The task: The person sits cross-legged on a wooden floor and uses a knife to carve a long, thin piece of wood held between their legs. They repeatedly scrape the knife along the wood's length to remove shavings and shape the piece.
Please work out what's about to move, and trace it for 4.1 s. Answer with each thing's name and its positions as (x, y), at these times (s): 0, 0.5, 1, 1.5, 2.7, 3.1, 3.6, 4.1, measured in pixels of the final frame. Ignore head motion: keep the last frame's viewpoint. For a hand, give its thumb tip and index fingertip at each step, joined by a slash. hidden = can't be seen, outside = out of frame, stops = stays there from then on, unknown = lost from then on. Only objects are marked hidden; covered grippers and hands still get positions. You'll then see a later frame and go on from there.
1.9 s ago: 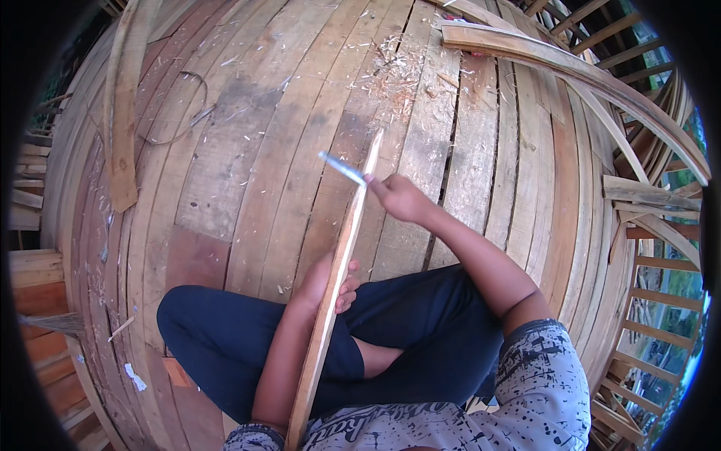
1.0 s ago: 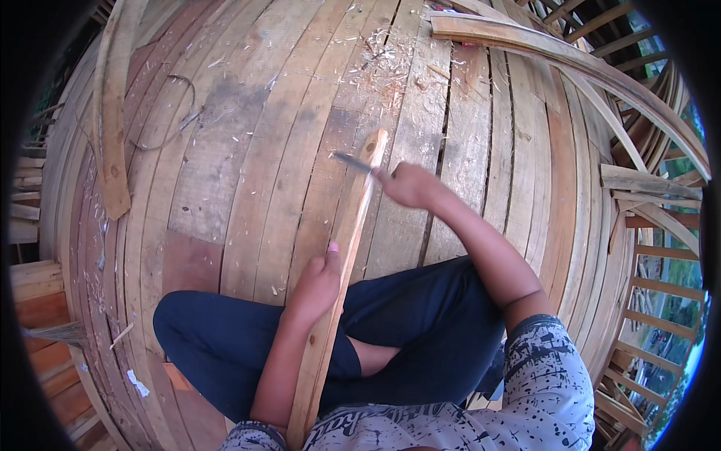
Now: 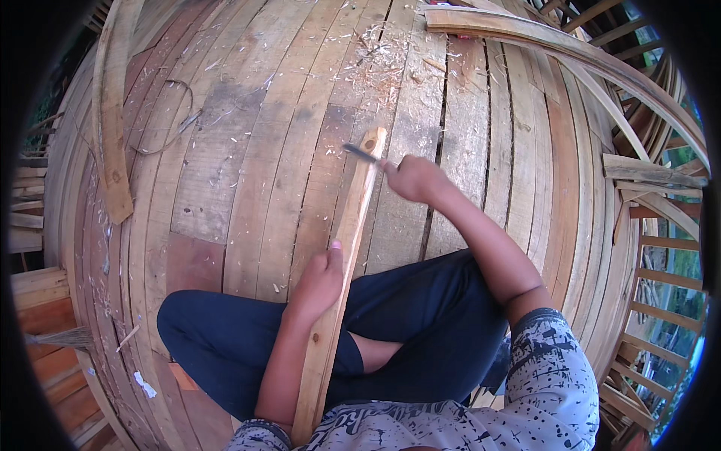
carving knife: (368, 158) (376, 142) (366, 140) (339, 172) (342, 188) (372, 156) (368, 164) (357, 179)
right hand: (373, 177)/(397, 189) (377, 165)/(398, 187) (370, 156)/(392, 182) (363, 173)/(387, 198) (370, 175)/(394, 187) (371, 180)/(398, 195) (370, 183)/(398, 202) (379, 173)/(402, 199)

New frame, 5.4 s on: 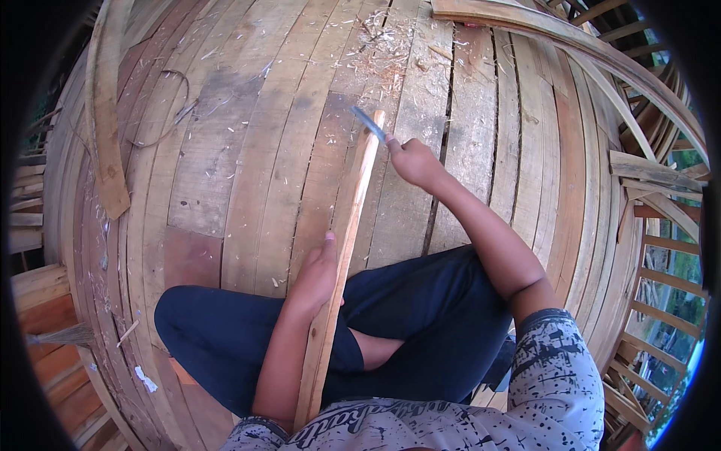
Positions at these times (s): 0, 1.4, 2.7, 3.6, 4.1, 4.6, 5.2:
long thin wooden slat: (339, 271) (336, 268) (337, 269) (345, 267) (356, 268) (332, 271) (297, 311)
carving knife: (375, 129) (345, 159) (342, 180) (366, 147) (408, 138) (387, 148) (378, 188)
left hand: (329, 231)/(339, 260) (325, 233)/(338, 264) (328, 231)/(340, 271) (342, 230)/(355, 255) (348, 266)/(356, 283) (313, 289)/(323, 299) (295, 283)/(317, 298)
right hand: (382, 142)/(399, 171) (358, 167)/(384, 200) (365, 179)/(394, 202) (374, 162)/(386, 194) (405, 163)/(413, 187) (385, 176)/(386, 194) (377, 199)/(375, 197)

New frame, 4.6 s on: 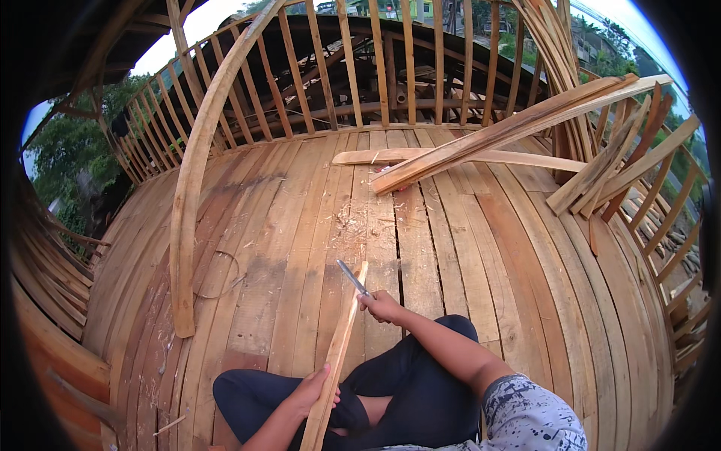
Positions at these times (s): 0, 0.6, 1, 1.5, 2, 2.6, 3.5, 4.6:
long thin wooden slat: (337, 354) (313, 369) (328, 382) (328, 381) (338, 388) (337, 389) (345, 399) (338, 397)
carving knife: (356, 282) (357, 306) (329, 337) (327, 354) (382, 290) (345, 342) (381, 297) (331, 323)
left hand: (325, 363)/(335, 377) (311, 351)/(325, 359) (327, 355)/(337, 371) (332, 364)/(335, 370) (341, 364)/(344, 375) (323, 358)/(333, 379) (332, 369)/(337, 383) (325, 367)/(333, 383)
right hand: (358, 297)/(365, 309) (357, 311)/(359, 313) (343, 328)/(358, 339) (340, 333)/(355, 340) (380, 281)/(394, 294) (353, 328)/(368, 336) (377, 290)/(393, 299) (342, 325)/(363, 330)

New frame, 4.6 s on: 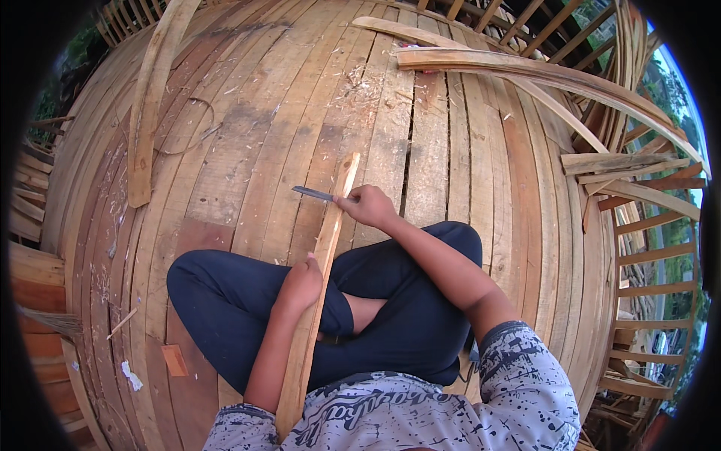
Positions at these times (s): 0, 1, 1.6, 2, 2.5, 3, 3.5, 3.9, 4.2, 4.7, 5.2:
long thin wooden slat: (318, 291) (320, 287) (323, 282) (324, 279) (327, 282) (324, 283) (327, 284) (326, 285) (327, 287) (334, 296) (325, 294)
carving knife: (322, 196) (332, 187) (354, 143) (349, 70) (368, 64) (375, 94) (351, 202) (341, 221) (341, 230) (430, 150) (337, 221)
right hand: (336, 201)/(357, 211) (347, 189)/(356, 206) (368, 152)/(376, 171) (350, 76)/(370, 95) (382, 73)/(371, 64) (376, 101)/(379, 95) (357, 209)/(368, 210) (355, 209)/(374, 222) (360, 209)/(376, 217) (419, 161)/(430, 169) (353, 219)/(370, 221)

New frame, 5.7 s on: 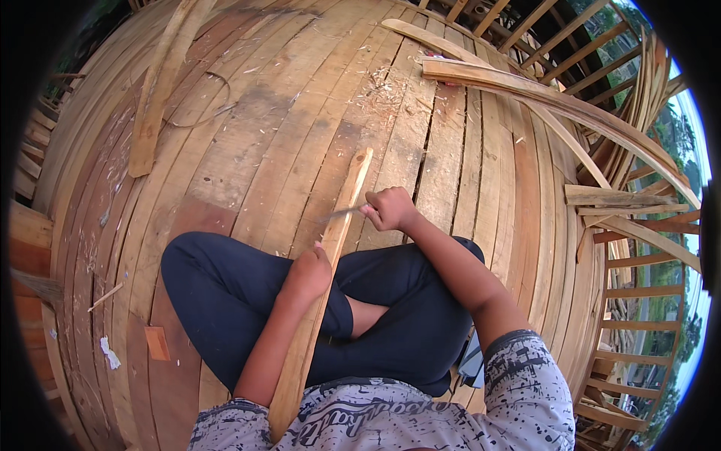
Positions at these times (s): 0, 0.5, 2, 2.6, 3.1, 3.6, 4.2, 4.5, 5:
long thin wooden slat: (323, 289) (325, 294) (323, 283) (303, 255) (302, 261) (307, 262) (308, 259) (310, 255) (314, 255)
carving knife: (346, 212) (345, 218) (358, 190) (394, 208) (387, 217) (377, 213) (374, 158) (363, 183) (388, 155)
left hand: (320, 245)/(319, 266) (325, 253)/(321, 274) (318, 252)/(314, 278) (296, 230)/(309, 259) (302, 233)/(312, 260) (307, 235)/(316, 261) (309, 234)/(318, 260) stops
right hand: (372, 193)/(388, 196) (373, 202)/(386, 216) (378, 181)/(386, 191) (413, 209)/(412, 205) (408, 211)/(404, 203) (401, 201)/(396, 193) (386, 175)/(387, 170) (385, 186)/(383, 178) (402, 173)/(403, 165)

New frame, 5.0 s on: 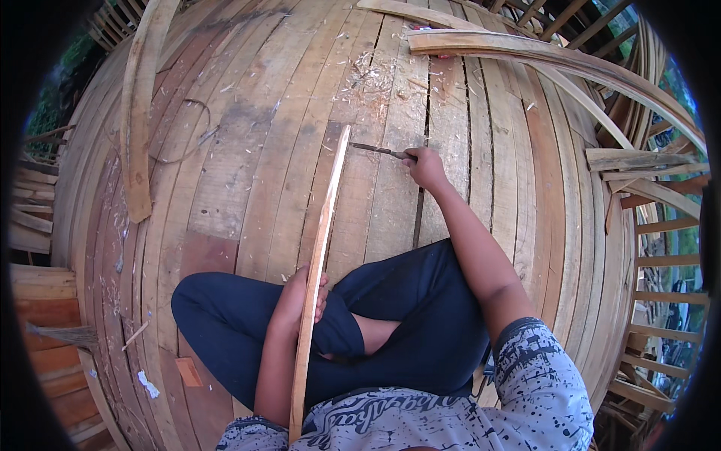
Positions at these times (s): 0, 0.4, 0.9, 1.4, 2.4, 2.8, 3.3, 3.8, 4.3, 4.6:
carving knife: (383, 150) (377, 150) (386, 149) (398, 190) (419, 166) (436, 150) (446, 135) (452, 126) (380, 130) (422, 130)
right hand: (401, 168)/(401, 158) (389, 169)/(389, 160) (403, 172)/(400, 161) (426, 185)/(416, 176) (444, 171)/(438, 158) (457, 165)/(453, 154) (458, 155)/(457, 144) (464, 145)/(467, 141) (403, 147)/(402, 135) (416, 146)/(416, 143)

